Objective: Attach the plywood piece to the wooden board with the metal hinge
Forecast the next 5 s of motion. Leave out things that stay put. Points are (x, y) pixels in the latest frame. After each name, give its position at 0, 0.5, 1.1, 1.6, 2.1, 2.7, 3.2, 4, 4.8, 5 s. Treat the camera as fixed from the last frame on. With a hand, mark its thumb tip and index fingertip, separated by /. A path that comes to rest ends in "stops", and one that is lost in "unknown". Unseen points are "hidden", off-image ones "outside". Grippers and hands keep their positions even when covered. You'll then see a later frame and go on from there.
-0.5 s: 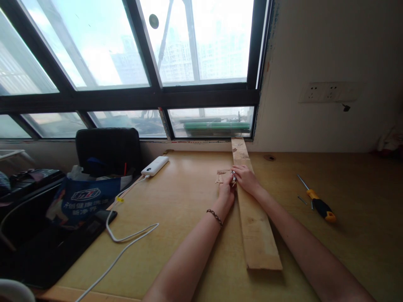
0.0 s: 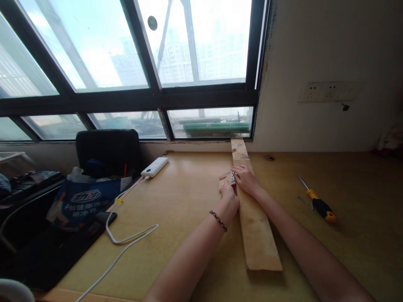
yellow and black screwdriver: (318, 202) (318, 202) (318, 199) (317, 202) (220, 152) (211, 181) (209, 180) (206, 178) (221, 147) (220, 148)
left hand: (231, 178)/(231, 178) (227, 170)/(226, 171) (242, 157)/(239, 159) (278, 198)/(286, 190) (221, 160)/(216, 162) (220, 175)/(216, 174) unknown
right hand: (234, 174)/(230, 170) (267, 156)/(266, 151) (315, 201)/(316, 201) (321, 199)/(311, 195) (246, 163)/(245, 152) (234, 185)/(231, 163) (232, 185)/(232, 164) (232, 185)/(233, 166) stops

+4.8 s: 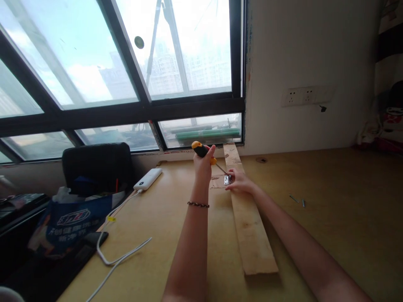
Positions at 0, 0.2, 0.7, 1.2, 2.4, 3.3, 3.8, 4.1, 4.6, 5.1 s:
yellow and black screwdriver: (208, 156) (207, 157) (208, 157) (210, 157) (215, 153) (219, 152) (220, 155) (222, 153) (218, 157) (221, 153)
left hand: (215, 146)/(210, 150) (214, 148)/(209, 151) (215, 149)/(210, 151) (217, 149)/(212, 151) (222, 151)/(216, 143) (224, 153)/(217, 144) (231, 156)/(221, 152) (228, 156)/(222, 149) (230, 156)/(221, 154) (225, 154)/(223, 149)

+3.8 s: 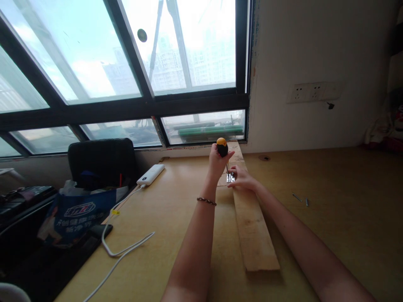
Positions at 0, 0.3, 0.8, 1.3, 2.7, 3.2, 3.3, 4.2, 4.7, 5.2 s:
yellow and black screwdriver: (224, 152) (225, 150) (221, 154) (225, 149) (227, 151) (223, 151) (224, 151) (196, 150) (204, 154) (214, 152)
left hand: (234, 153)/(224, 149) (231, 153)/(226, 146) (233, 152)/(224, 151) (228, 151)/(226, 145) (234, 154)/(230, 151) (231, 155)/(227, 150) (230, 154)/(225, 146) (198, 145)/(191, 142) (207, 144)/(203, 149) (219, 146)/(216, 148)
right hand: (228, 187)/(229, 172) (228, 187)/(228, 172) (228, 187)/(229, 172) (228, 187)/(229, 172) (227, 187)/(229, 171) (228, 187)/(229, 172) (228, 187)/(228, 172) (228, 187)/(227, 173) (239, 180)/(248, 170) (246, 182)/(242, 177)

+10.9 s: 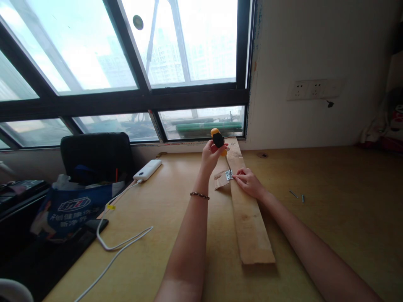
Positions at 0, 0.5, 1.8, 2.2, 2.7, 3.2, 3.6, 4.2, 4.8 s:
yellow and black screwdriver: (221, 145) (218, 147) (229, 146) (228, 148) (228, 145) (231, 144) (233, 147) (229, 147) (231, 145)
left hand: (227, 147)/(222, 143) (229, 146)/(221, 146) (233, 149)/(231, 144) (239, 151)/(232, 147) (233, 151)/(231, 148) (234, 149)/(236, 148) (242, 152)/(236, 150) (238, 153)/(233, 150) (237, 150)/(237, 147)

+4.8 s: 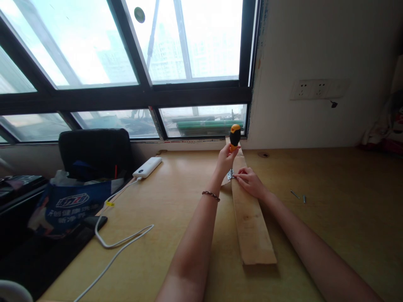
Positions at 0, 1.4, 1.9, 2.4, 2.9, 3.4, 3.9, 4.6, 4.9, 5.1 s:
yellow and black screwdriver: (234, 143) (221, 232) (219, 236) (219, 242) stops
small metal screw: (294, 194) hidden hidden hidden hidden hidden (274, 188) (269, 189) (266, 186) (258, 184)
left hand: (240, 149)/(240, 146) (219, 220)/(225, 223) (220, 227)/(227, 233) (217, 233)/(227, 240) (219, 233)/(229, 237) (219, 227)/(231, 227) (225, 223)/(230, 225) (228, 191)/(221, 168) (227, 188)/(222, 169) (226, 185)/(224, 171)
right hand: (238, 178)/(232, 176) (281, 188)/(278, 183) (289, 190)/(282, 188) (285, 190)/(284, 190) (288, 192)/(286, 192) (291, 194)/(286, 191) (277, 189)/(269, 186) (271, 191)/(264, 189) (269, 189)/(263, 188) (262, 180)/(258, 178)

